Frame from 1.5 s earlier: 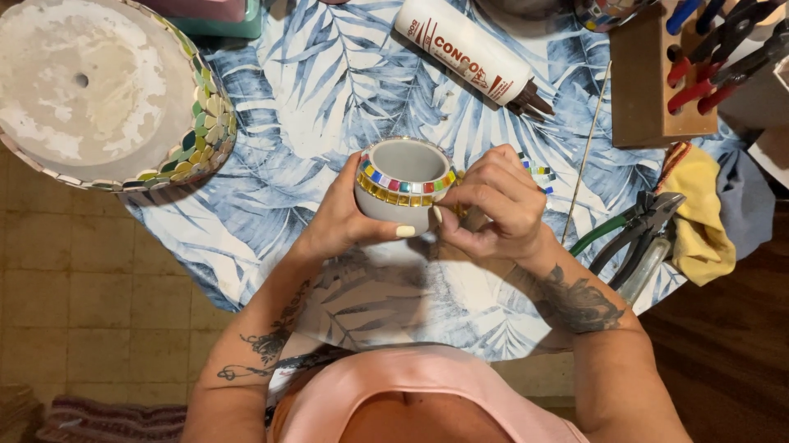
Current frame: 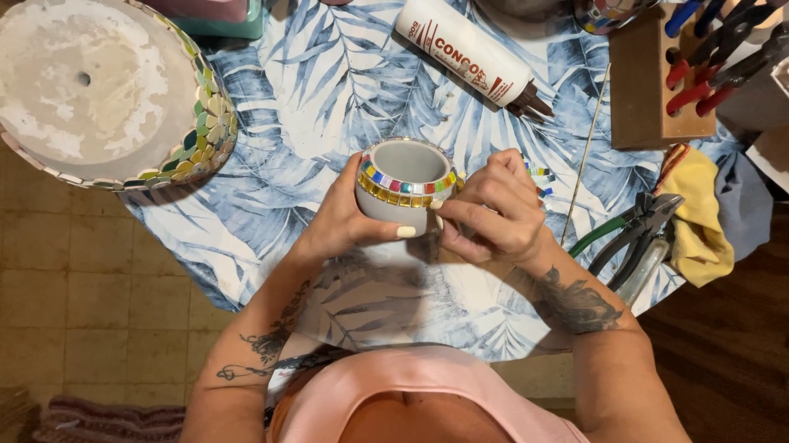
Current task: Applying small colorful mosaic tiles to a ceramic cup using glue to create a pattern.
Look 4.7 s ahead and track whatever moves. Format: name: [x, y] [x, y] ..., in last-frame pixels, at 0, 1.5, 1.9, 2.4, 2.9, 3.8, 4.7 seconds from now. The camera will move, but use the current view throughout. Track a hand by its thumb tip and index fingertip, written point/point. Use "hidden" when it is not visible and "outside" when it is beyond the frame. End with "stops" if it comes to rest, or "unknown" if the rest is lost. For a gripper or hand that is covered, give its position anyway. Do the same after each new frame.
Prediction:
small gold mosaic tile: hidden hidden hidden hidden hidden [440, 210] [417, 202]
left hand: [410, 239]/[390, 156] [410, 235]/[388, 156] [421, 244]/[375, 159] [420, 243]/[385, 154] [411, 232]/[384, 154] [413, 234]/[374, 150] [412, 234]/[375, 150]
right hand: [439, 213]/[440, 212] [420, 227]/[464, 163] [410, 237]/[453, 170] [407, 236]/[462, 160] [493, 194]/[491, 186] [442, 212]/[453, 203] [419, 205]/[427, 198]

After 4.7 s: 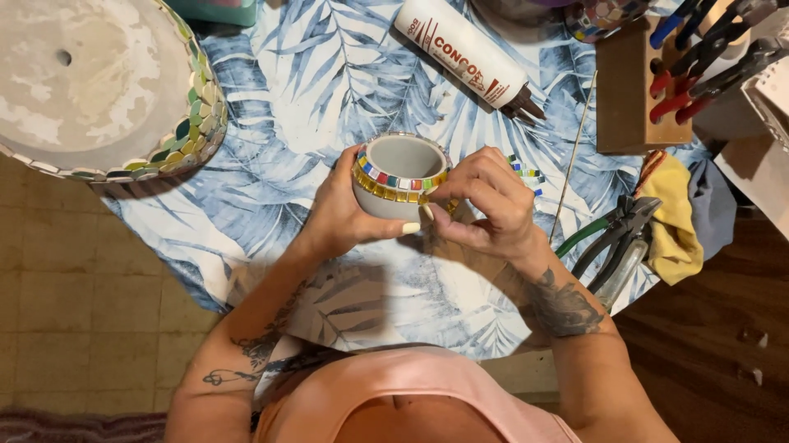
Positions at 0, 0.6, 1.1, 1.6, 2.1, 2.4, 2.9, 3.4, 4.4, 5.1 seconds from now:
right hand: [426, 203]/[434, 196] [429, 200]/[436, 195] [429, 200]/[439, 198] [444, 207]/[444, 206] [440, 205]/[437, 200] [429, 203]/[434, 192] [428, 202]/[433, 196] [428, 201]/[433, 195] [441, 212]/[439, 208] [441, 211]/[436, 208]

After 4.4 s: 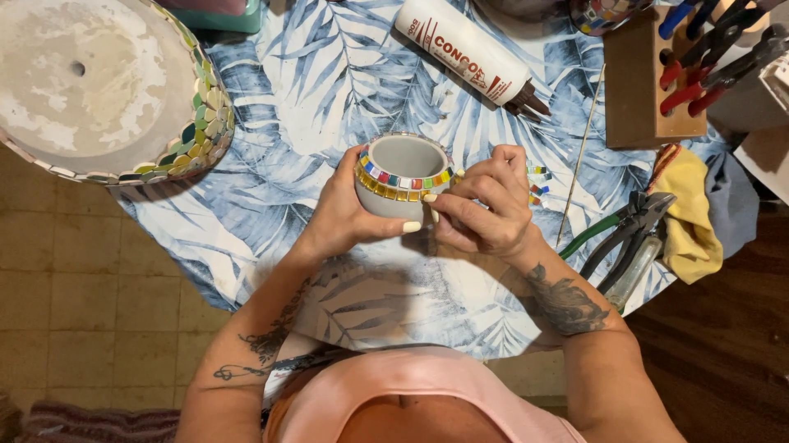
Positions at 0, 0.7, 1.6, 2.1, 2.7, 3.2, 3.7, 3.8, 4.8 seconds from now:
gray ceramic cup with mosaic rim: [402, 178] [402, 178] [401, 178] [401, 178] [404, 178] [407, 181] [396, 181] [398, 183] [434, 188]
small gold mosaic tile: [423, 196] [423, 195] [423, 195] [423, 195] [424, 195] [429, 197] [432, 194] [437, 195] [481, 188]
left hand: [412, 232]/[379, 148] [411, 232]/[378, 148] [411, 232]/[379, 148] [411, 232]/[379, 149] [415, 233]/[380, 148] [419, 232]/[374, 148] [417, 240]/[338, 152] [423, 245]/[341, 153] [423, 251]/[380, 166]
right hand: [436, 208]/[435, 204] [436, 207]/[433, 205] [438, 205]/[433, 203] [438, 205]/[432, 204] [513, 162]/[510, 150] [421, 236]/[449, 187] [371, 238]/[447, 169] [374, 239]/[449, 173] [424, 235]/[467, 172]

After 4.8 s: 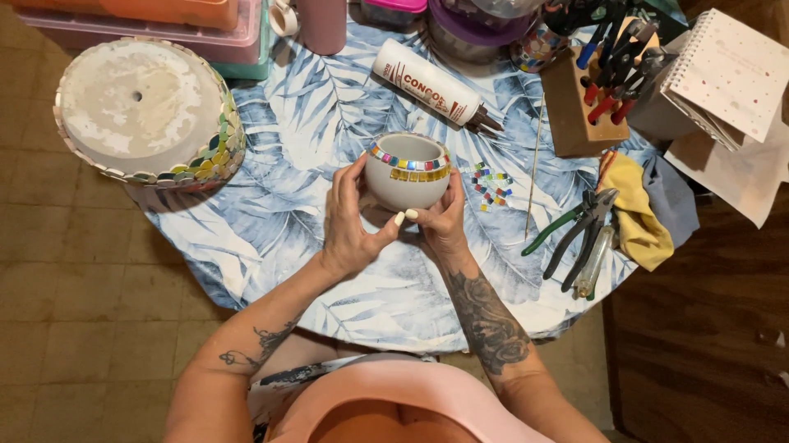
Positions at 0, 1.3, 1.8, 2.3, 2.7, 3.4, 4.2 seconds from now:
gray ceramic cup with mosaic rim: [408, 174] [420, 171] [414, 169] [411, 173] [411, 173] [413, 173] [376, 176]
small gold mosaic tile: [445, 171] [460, 170] [453, 171] [443, 179] [443, 179] [443, 178] [380, 183]
left hand: [401, 221]/[364, 156] [404, 238]/[373, 162] [411, 237]/[367, 155] [419, 243]/[365, 155] [416, 247]/[367, 154] [421, 242]/[371, 156] [391, 218]/[346, 164]
right hand: [404, 214]/[435, 165] [420, 214]/[442, 151] [405, 211]/[440, 162] [394, 215]/[448, 172] [394, 217]/[446, 168] [395, 210]/[453, 172] [414, 210]/[427, 180]

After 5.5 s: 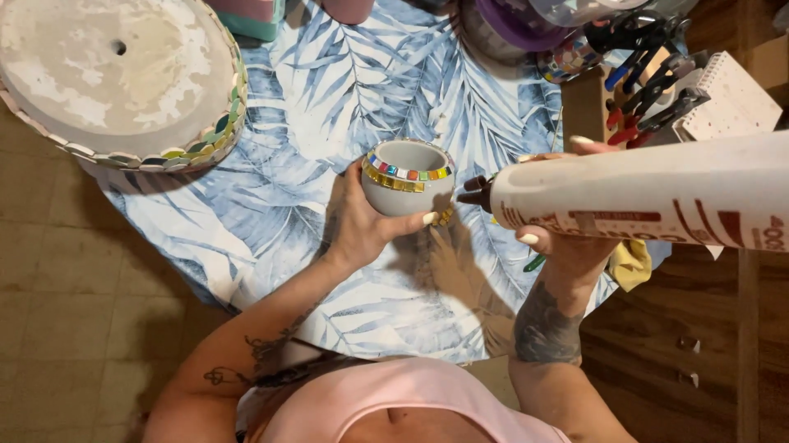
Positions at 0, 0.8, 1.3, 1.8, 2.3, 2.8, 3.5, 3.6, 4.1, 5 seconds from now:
gray ceramic cup with mosaic rim: [408, 180] [409, 173] [407, 174] [407, 173] [409, 172] [409, 172] [412, 170] [414, 167] [421, 167] [424, 169]
white Congo glue bottle: [641, 193] [625, 199] [609, 196] [605, 200] [611, 203] [615, 203] [617, 183] [617, 178] [620, 164] [542, 101]
small gold mosaic tile: [419, 187] [419, 182] [418, 182] [419, 182] [419, 181] [415, 180] [410, 174] [409, 173] [413, 169] [415, 169]
left hand: [435, 222]/[375, 159] [434, 216]/[379, 156] [428, 216]/[375, 156] [429, 217]/[378, 157] [432, 217]/[379, 156] [436, 214]/[382, 153] [444, 208]/[394, 151] [449, 206]/[402, 152] [456, 202]/[411, 146] [436, 201]/[416, 145]
right hand: [536, 222]/[597, 144] [536, 231]/[603, 151] [501, 215]/[584, 152] [492, 209]/[580, 149] [487, 203]/[568, 146] [495, 208]/[576, 160] [497, 200]/[569, 160] [497, 193]/[567, 153] [506, 182]/[572, 148] [512, 134]/[571, 91]

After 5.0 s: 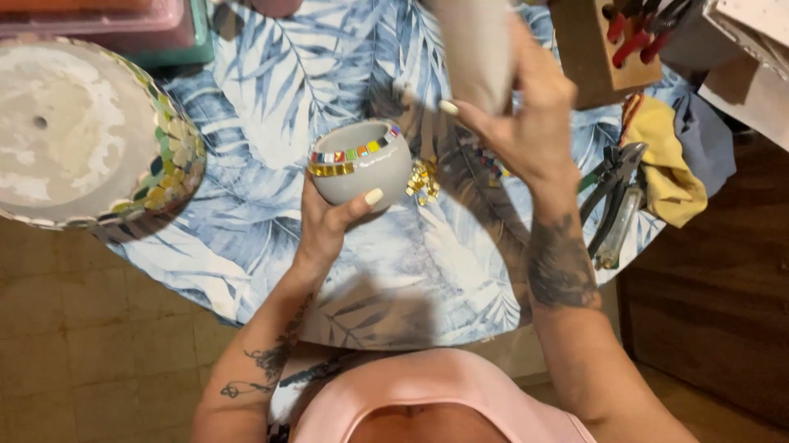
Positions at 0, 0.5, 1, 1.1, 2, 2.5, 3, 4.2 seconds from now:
white Congo glue bottle: [475, 52] [433, 51] stops
small gold mosaic tile: [349, 167] [351, 170] [355, 172] [355, 174] [377, 185] stops
small gold mosaic tile: hidden hidden [418, 202] [415, 201] [379, 183] stops
left hand: [372, 198]/[353, 139] [387, 202]/[350, 144] [390, 206]/[343, 150] [393, 205]/[344, 150] [393, 217]/[328, 154] stops
right hand: [452, 99]/[504, 30] [450, 157]/[448, 142] [421, 204]/[424, 195] [418, 202]/[424, 194] [379, 187]/[388, 175] [384, 187]/[391, 177] [382, 186]/[390, 178] [378, 186]/[388, 177]

